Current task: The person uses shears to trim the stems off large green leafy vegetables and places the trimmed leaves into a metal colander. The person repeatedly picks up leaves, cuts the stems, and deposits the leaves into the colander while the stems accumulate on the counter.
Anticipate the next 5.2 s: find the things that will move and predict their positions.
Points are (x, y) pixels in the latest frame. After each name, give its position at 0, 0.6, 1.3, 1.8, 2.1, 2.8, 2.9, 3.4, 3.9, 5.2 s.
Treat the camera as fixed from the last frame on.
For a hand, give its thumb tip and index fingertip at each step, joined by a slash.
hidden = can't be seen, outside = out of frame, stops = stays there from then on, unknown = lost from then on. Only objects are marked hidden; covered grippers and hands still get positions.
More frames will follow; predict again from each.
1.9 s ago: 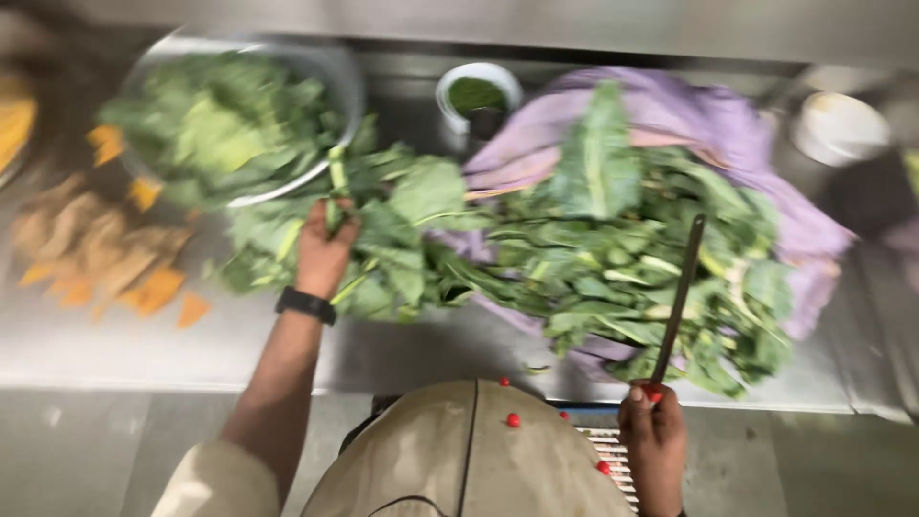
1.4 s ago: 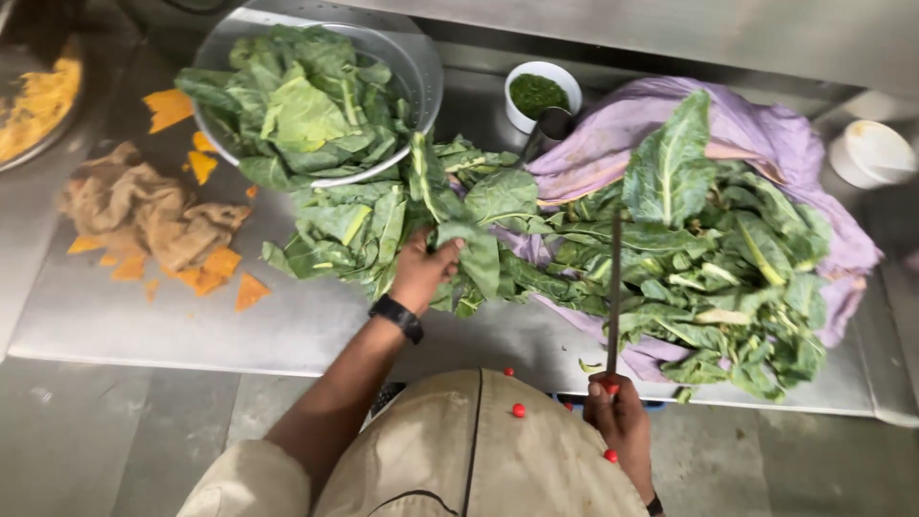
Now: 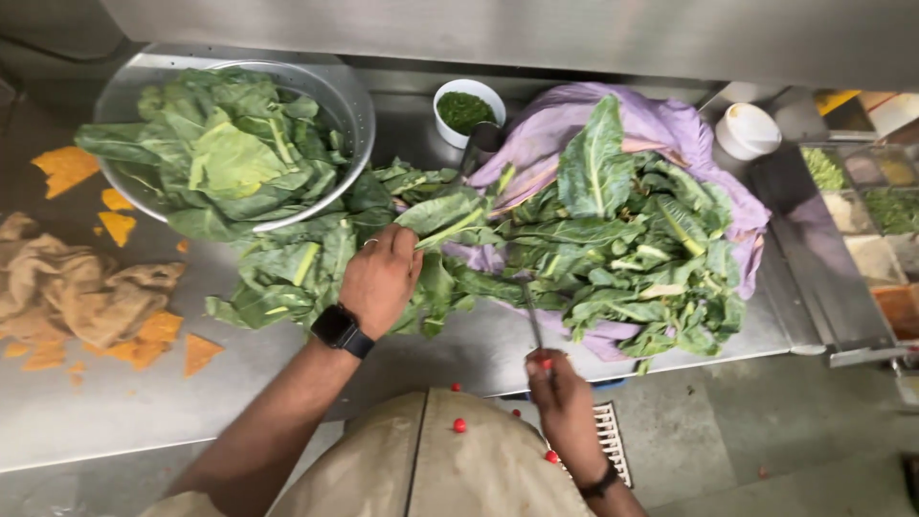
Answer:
long knife with red handle: (531, 313) (522, 312) (543, 322) (563, 309) (575, 286) (556, 306) (508, 272) (491, 332) (565, 207) (585, 323)
large green leaf with thick stalk: (448, 215) (267, 144) (194, 134) (230, 139) (230, 139) (230, 139) (230, 139) (230, 139) (230, 139) hidden
broad pale green leaf: (442, 217) (442, 217) (442, 217) (439, 214) (424, 274) (421, 240) (419, 257) (387, 252) (342, 244) (219, 124)
left hand: (417, 258)/(408, 246) (237, 155)/(218, 167) (257, 123)/(237, 80) (425, 228)/(412, 198) (388, 273)/(394, 238) (376, 231)/(361, 218) (382, 232)/(365, 218) (354, 213)/(334, 199) (332, 192)/(327, 174) (235, 179)/(211, 157)
right hand: (545, 363)/(546, 355) (540, 386)/(543, 379) (538, 402)/(540, 404) (562, 390)/(562, 390) (571, 363)/(571, 364) (554, 352)/(555, 346) (542, 338)/(544, 330) (506, 368)/(511, 362) (517, 342)/(514, 332) (562, 405)/(563, 404)

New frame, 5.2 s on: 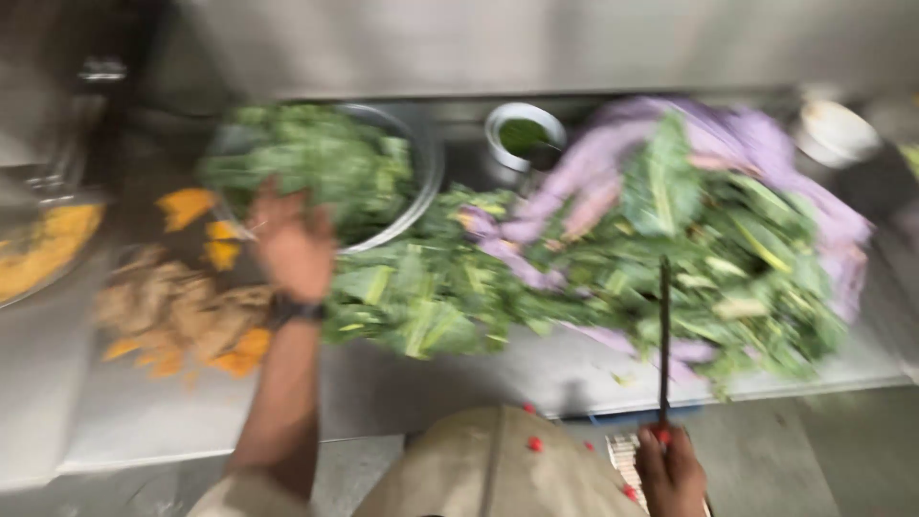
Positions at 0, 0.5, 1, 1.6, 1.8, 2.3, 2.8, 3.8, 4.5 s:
long knife with red handle: (665, 345) (792, 338) (770, 285) (689, 260) (603, 322) (584, 328) (617, 338) (787, 313) outside
crumpled dark green leaf: (546, 307) (552, 303) (541, 297) (550, 272) (533, 256) (451, 231) (305, 156) (312, 169) (312, 169)
long narrow green leaf: (641, 251) (641, 251) (641, 251) (641, 251) (641, 251) (641, 251) (641, 251) (641, 251) (465, 231)
left hand: (329, 215)/(310, 197) (533, 306)/(542, 287) (547, 286)/(544, 282) (541, 313)/(533, 289) (510, 299)/(501, 277) (449, 254)/(432, 231) (364, 198)/(354, 167) (650, 280)/(667, 235) (498, 236)/(492, 228)
right hand: (643, 432)/(644, 431) (765, 424)/(758, 425) (747, 379)/(745, 378) (662, 351)/(658, 347) (643, 372)/(642, 366) (596, 398)/(604, 397) (611, 413)/(615, 416) (761, 396)/(751, 401) (830, 366)/(809, 344)

